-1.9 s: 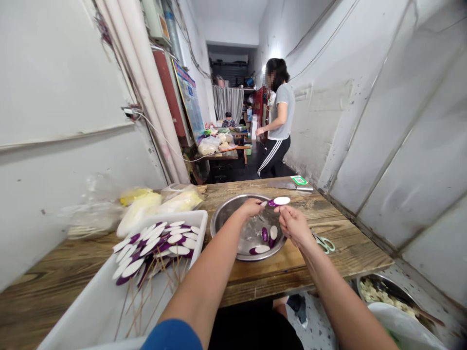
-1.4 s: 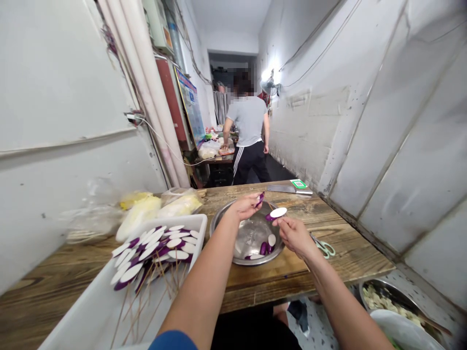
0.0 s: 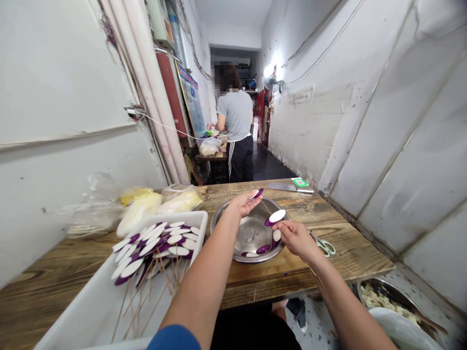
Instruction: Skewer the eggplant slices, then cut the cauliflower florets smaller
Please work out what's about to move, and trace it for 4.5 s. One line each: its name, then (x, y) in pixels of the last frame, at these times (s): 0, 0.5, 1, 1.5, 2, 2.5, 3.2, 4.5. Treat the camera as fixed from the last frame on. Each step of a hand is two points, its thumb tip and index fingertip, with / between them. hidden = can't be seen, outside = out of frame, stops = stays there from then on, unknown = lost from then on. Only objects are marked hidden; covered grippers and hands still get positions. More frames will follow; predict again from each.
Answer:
wooden skewer with eggplant: (277, 217) (277, 217) (277, 217) (277, 218) (277, 216) (270, 204) (281, 200) (279, 218)
oval eggplant slice: (256, 194) (256, 194) (257, 195) (258, 197) (260, 198) (263, 200) (276, 193) (270, 213)
oval eggplant slice: (250, 255) (250, 255) (250, 255) (250, 255) (250, 255) (250, 255) hidden (259, 194)
left hand: (256, 192)/(257, 191) (255, 193)/(257, 191) (256, 193)/(258, 192) (259, 194)/(260, 193) (262, 196)/(262, 195) (268, 198)/(268, 198) (271, 236)/(270, 234) (257, 194)/(260, 191)
right hand: (276, 224)/(272, 230) (276, 224)/(272, 230) (275, 225)/(272, 230) (275, 224)/(273, 230) (275, 222)/(272, 227) (270, 211)/(267, 216) (277, 203)/(276, 208) (279, 224)/(276, 230)

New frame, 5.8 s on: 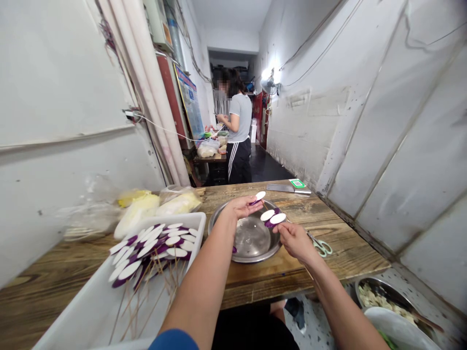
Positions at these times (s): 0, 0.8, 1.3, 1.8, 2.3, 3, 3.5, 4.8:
wooden skewer with eggplant: (277, 220) (275, 214) (271, 207) (273, 207) (273, 207) (273, 207) hidden (274, 216)
oval eggplant slice: (268, 215) (266, 209) (264, 203) (265, 203) (266, 203) (266, 202) hidden (265, 213)
oval eggplant slice: (259, 197) (261, 197) (262, 196) (266, 196) (267, 196) (269, 196) hidden (263, 204)
purple eggplant end slice: (235, 250) (235, 250) (235, 250) (235, 250) (235, 250) (268, 217) (259, 195) (255, 193)
left hand: (256, 198)/(260, 194) (258, 200)/(262, 196) (258, 196)/(260, 197) (252, 226)/(249, 220) (258, 253)/(259, 248) (263, 228)/(262, 224) (255, 196)/(257, 194) (253, 194)/(254, 192)
right hand: (276, 226)/(274, 233) (275, 221)/(272, 228) (272, 213)/(268, 220) stops

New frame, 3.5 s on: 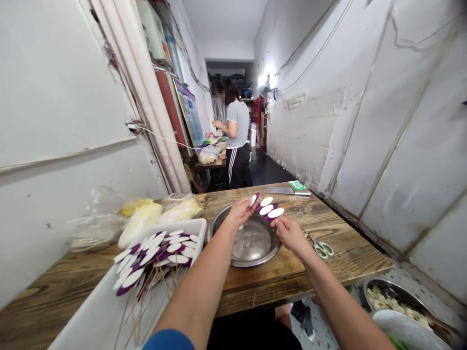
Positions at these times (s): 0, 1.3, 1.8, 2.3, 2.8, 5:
left hand: (253, 200)/(255, 198) (251, 198)/(253, 196) (251, 199)/(252, 196) (251, 199)/(252, 195) (251, 199)/(251, 196) (249, 219)/(245, 223)

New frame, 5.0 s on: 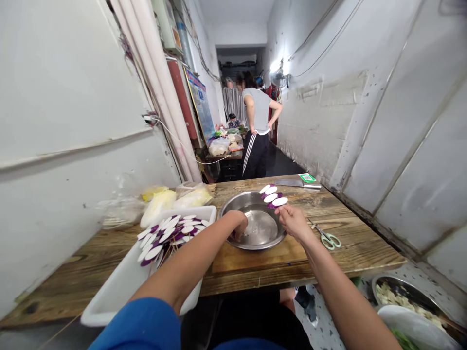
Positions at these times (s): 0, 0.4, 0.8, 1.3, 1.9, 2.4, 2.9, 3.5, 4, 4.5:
wooden skewer with eggplant: (278, 202) (279, 202) (279, 202) (277, 204) (275, 204) (273, 205) (267, 207) stops
oval eggplant slice: (271, 197) (272, 198) (271, 197) (269, 200) (266, 201) (264, 203) (259, 205) stops
oval eggplant slice: (271, 191) (271, 190) (271, 190) (268, 192) (264, 194) (262, 196) (256, 198) stops
purple eggplant end slice: (265, 189) (266, 189) (265, 189) (262, 190) (258, 191) (256, 194) (251, 197) stops
left hand: (257, 208)/(253, 212) (258, 224)/(260, 221) (265, 201)/(262, 206) (256, 192)/(256, 188) (256, 188)/(253, 186) (251, 188)/(252, 189) stops
right hand: (277, 208)/(276, 213) (278, 208)/(277, 213) (278, 207)/(278, 213) (277, 209)/(277, 215) (274, 211)/(275, 216) (273, 212)/(273, 218) (269, 213)/(267, 219) stops

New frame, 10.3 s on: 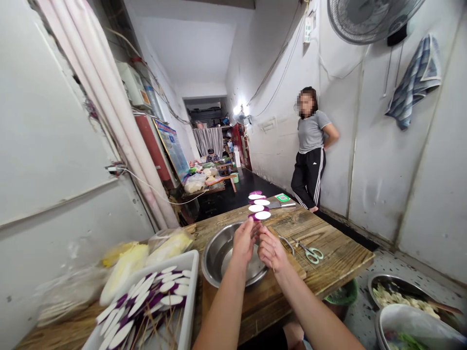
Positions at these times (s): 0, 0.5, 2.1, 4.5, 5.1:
wooden skewer with eggplant: (261, 216) (216, 236) (167, 296) hidden hidden
oval eggplant slice: (257, 208) (208, 230) hidden hidden hidden
oval eggplant slice: (260, 202) (210, 218) hidden hidden hidden
purple eggplant end slice: (256, 197) (203, 214) hidden hidden hidden
small eggplant slice: (256, 193) (201, 208) hidden hidden hidden
white plastic tray of eggplant skewers: (147, 319) (147, 319) outside (151, 332) (133, 260)
left hand: (254, 218)/(257, 221) (208, 279)/(204, 262) outside outside outside/(20, 330)
right hand: (263, 227)/(264, 235) (219, 252)/(221, 264) (185, 307)/(189, 316) (187, 266)/(187, 268) (183, 218)/(186, 217)

